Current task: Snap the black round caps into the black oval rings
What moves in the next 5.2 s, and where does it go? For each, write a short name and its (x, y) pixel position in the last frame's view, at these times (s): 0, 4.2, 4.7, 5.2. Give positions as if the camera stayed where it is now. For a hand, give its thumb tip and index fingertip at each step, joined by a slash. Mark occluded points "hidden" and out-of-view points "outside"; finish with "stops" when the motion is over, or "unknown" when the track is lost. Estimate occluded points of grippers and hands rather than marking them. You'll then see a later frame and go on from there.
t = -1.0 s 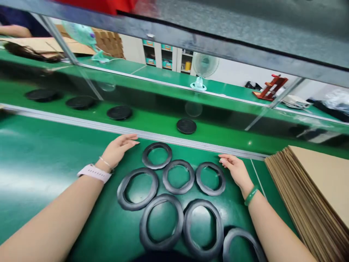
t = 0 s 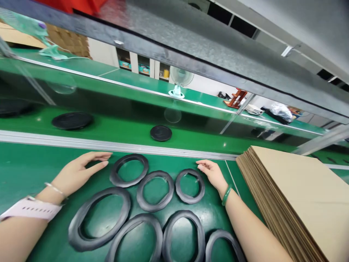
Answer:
left hand: (112, 161)/(111, 155) (91, 153)/(108, 145) (90, 155)/(99, 143) (82, 151)/(94, 147)

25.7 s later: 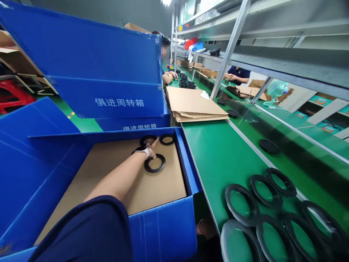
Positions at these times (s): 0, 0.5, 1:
bunch of black oval rings: (151, 151) (177, 166) (244, 205)

